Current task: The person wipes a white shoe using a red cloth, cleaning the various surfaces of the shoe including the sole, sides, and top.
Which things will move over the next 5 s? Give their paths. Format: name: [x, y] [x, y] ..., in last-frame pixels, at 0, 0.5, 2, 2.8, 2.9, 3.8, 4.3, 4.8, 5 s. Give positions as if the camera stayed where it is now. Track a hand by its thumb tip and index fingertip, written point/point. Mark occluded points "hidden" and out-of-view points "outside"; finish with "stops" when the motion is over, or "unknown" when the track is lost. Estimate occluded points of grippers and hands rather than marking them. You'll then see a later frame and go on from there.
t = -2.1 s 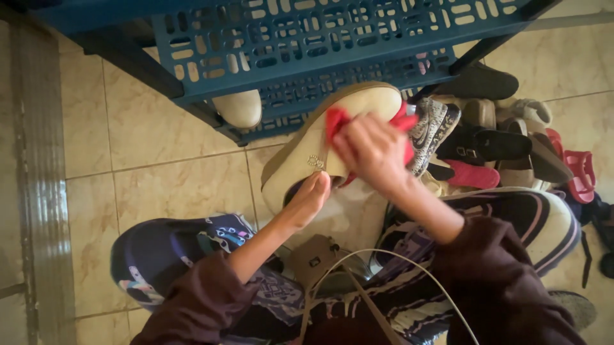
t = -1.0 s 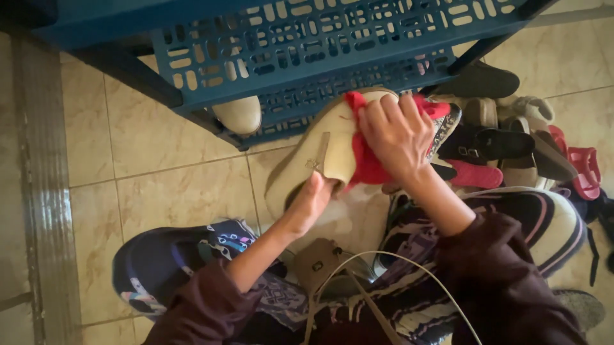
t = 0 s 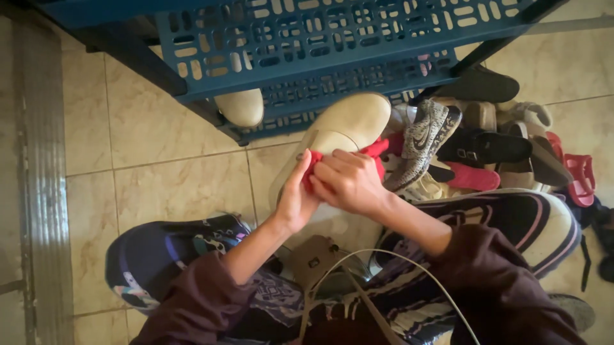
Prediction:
white slip-on shoe: [336, 144] [335, 151] [332, 157] [336, 154] [341, 150] [338, 143] [339, 150] [330, 141] [331, 146]
red cloth: [350, 165] [378, 128] [385, 207] [383, 173] [365, 159] [374, 165] [368, 180] [375, 162] [379, 157]
left hand: [304, 152]/[324, 158] [316, 161]/[324, 158] [318, 154]/[297, 138] [328, 153]/[326, 146] [335, 153]/[331, 141] [313, 140]/[349, 157] [312, 157]/[346, 166] [320, 153]/[319, 148] [324, 155]/[325, 139]
right hand: [314, 178]/[323, 176] [350, 124]/[364, 134] [359, 157]/[352, 154] [369, 126]/[379, 116] [349, 140]/[359, 123] [322, 203]/[328, 194] [308, 223]/[316, 211] [309, 213]/[310, 198] [345, 168]/[357, 141]

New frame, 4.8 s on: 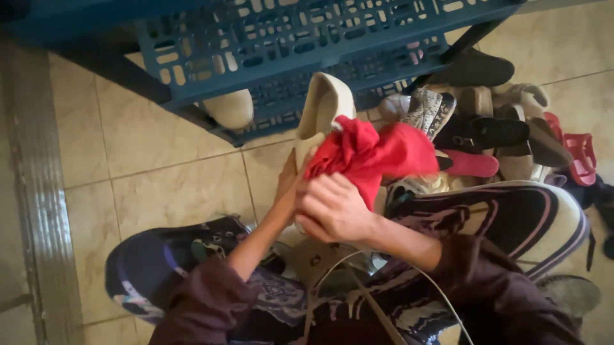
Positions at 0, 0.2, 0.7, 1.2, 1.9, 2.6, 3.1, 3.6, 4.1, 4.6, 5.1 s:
white slip-on shoe: [321, 139] [322, 145] [327, 151] [313, 156] [294, 155] [319, 161] [311, 151] [304, 145] [312, 156] [295, 144] [312, 150]
red cloth: [367, 158] [369, 154] [375, 144] [338, 167] [323, 160] [337, 139] [327, 132] [323, 147] [324, 137] [322, 136] [333, 150]
left hand: [312, 152]/[312, 146] [315, 155]/[316, 138] [298, 150]/[313, 142] [286, 148]/[323, 148] [269, 145]/[308, 141] [308, 150]/[319, 145] [291, 142]/[305, 136] [281, 138]/[304, 136] [285, 148]/[302, 140] [271, 138]/[300, 131] [289, 142]/[309, 141]
right hand: [303, 214]/[303, 199] [336, 167]/[346, 139] [387, 124]/[404, 107] [331, 186]/[328, 167] [324, 207]/[302, 191] [329, 167]/[320, 142] [314, 198]/[297, 173] [319, 221]/[303, 210] [321, 193]/[304, 177] [319, 169]/[311, 139] [325, 203]/[309, 191]

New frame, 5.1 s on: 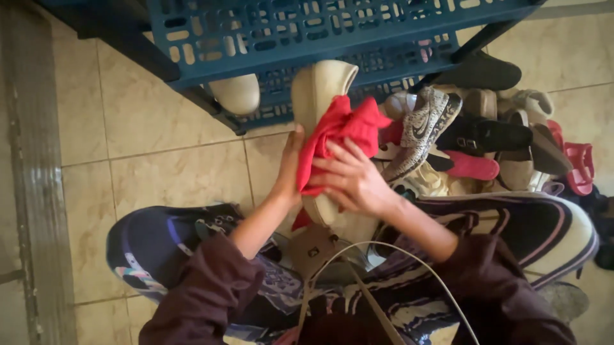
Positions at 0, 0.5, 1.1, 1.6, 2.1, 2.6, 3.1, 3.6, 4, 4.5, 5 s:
white slip-on shoe: [319, 139] [332, 171] [344, 152] [339, 167] [362, 148] [364, 143] [382, 126] [350, 160] [323, 140] [320, 131] [328, 143]
red cloth: [341, 139] [353, 106] [360, 97] [380, 111] [378, 98] [385, 181] [392, 166] [403, 142] [400, 174] [327, 181] [330, 189]
left hand: [296, 129]/[316, 129] [315, 152]/[314, 148] [339, 148]/[325, 124] [324, 152]/[319, 125] [341, 153]/[328, 126] [333, 151]/[324, 122] [343, 154]/[334, 112] [342, 125]/[371, 135] [295, 120]/[325, 128] [296, 136]/[316, 131] [299, 129]/[335, 139]
right hand: [328, 192]/[314, 179] [337, 142]/[332, 130] [380, 105]/[373, 78] [329, 153]/[318, 127] [428, 93]/[407, 82] [401, 96]/[374, 102] [421, 115]/[397, 101] [355, 218]/[356, 174] [418, 154]/[404, 138] [319, 186]/[316, 151] [323, 226]/[313, 197]

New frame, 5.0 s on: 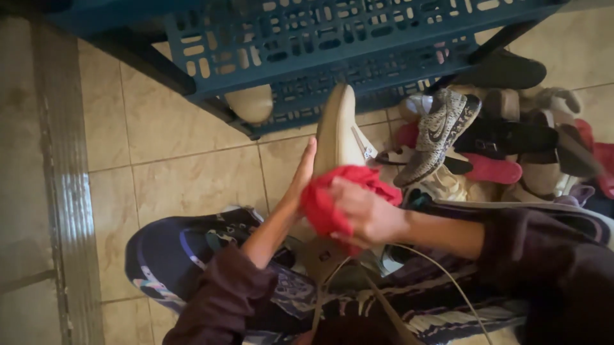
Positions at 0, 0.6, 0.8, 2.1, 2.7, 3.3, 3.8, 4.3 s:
white slip-on shoe: [341, 151] [327, 156] [329, 151] [333, 158] [343, 148] [341, 149] [337, 143] [342, 141]
red cloth: [343, 199] [346, 184] [340, 198] [373, 203] [377, 200] [365, 197] [353, 207] [358, 221]
left hand: [312, 138]/[348, 146] [311, 136]/[338, 141] [302, 138]/[343, 146] [310, 141]/[344, 144] [325, 144]/[338, 144] [313, 148]/[334, 138] [301, 149]/[334, 144] [300, 153]/[319, 130]
right hand: [336, 237]/[326, 208] [351, 164]/[326, 138] [350, 211]/[329, 199] [357, 193]/[350, 185] [355, 194]/[345, 182] [344, 174]/[323, 161] [338, 203]/[315, 173] [346, 201]/[318, 164]

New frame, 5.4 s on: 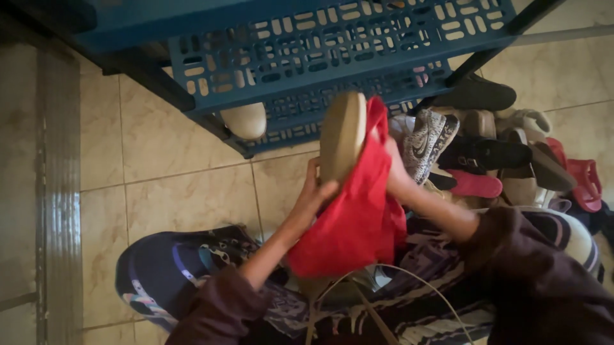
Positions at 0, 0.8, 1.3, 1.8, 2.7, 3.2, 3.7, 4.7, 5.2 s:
white slip-on shoe: [342, 155] [340, 168] [335, 170] [332, 169] [331, 177] [332, 179] [337, 169] [321, 152] [325, 180]
red cloth: [357, 211] [365, 199] [342, 202] [335, 201] [345, 195] [338, 200] [349, 193] [359, 197] [368, 158]
left hand: [334, 183]/[330, 160] [331, 187]/[324, 151] [334, 178]/[322, 145] [317, 164]/[312, 143] [329, 184]/[316, 146] [317, 175]/[316, 150] [326, 191]/[320, 149] [284, 166]/[312, 149] [302, 141]/[345, 156]
right hand: [364, 136]/[355, 135] [361, 134]/[370, 94] [356, 152]/[346, 122] [327, 192]/[303, 167] [344, 163]/[326, 140] [337, 168]/[317, 141] [361, 146]/[350, 113] [348, 188]/[350, 157] [354, 194]/[333, 159]

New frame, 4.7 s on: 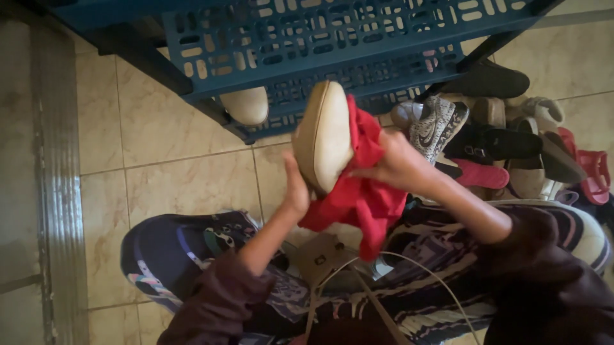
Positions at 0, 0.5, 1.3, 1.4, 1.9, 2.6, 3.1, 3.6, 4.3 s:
white slip-on shoe: [324, 139] [328, 168] [336, 141] [338, 141] [349, 153] [344, 158] [345, 169] [343, 166] [349, 171]
red cloth: [363, 187] [374, 146] [363, 174] [346, 183] [349, 199] [348, 186] [364, 149] [366, 126] [370, 121]
left hand: [285, 153]/[315, 135] [305, 127]/[349, 143] [313, 151]/[315, 126] [313, 154]/[317, 129] [326, 160]/[321, 134] [323, 170]/[323, 150] [327, 173]/[319, 136] [321, 168]/[319, 131] [330, 175]/[326, 135]
right hand: [351, 177]/[354, 145] [358, 183]/[337, 147] [348, 212]/[327, 169] [342, 211]/[307, 175] [333, 196]/[308, 161] [342, 176]/[316, 143] [357, 122]/[352, 88] [361, 116]/[358, 80] [361, 124]/[376, 69]

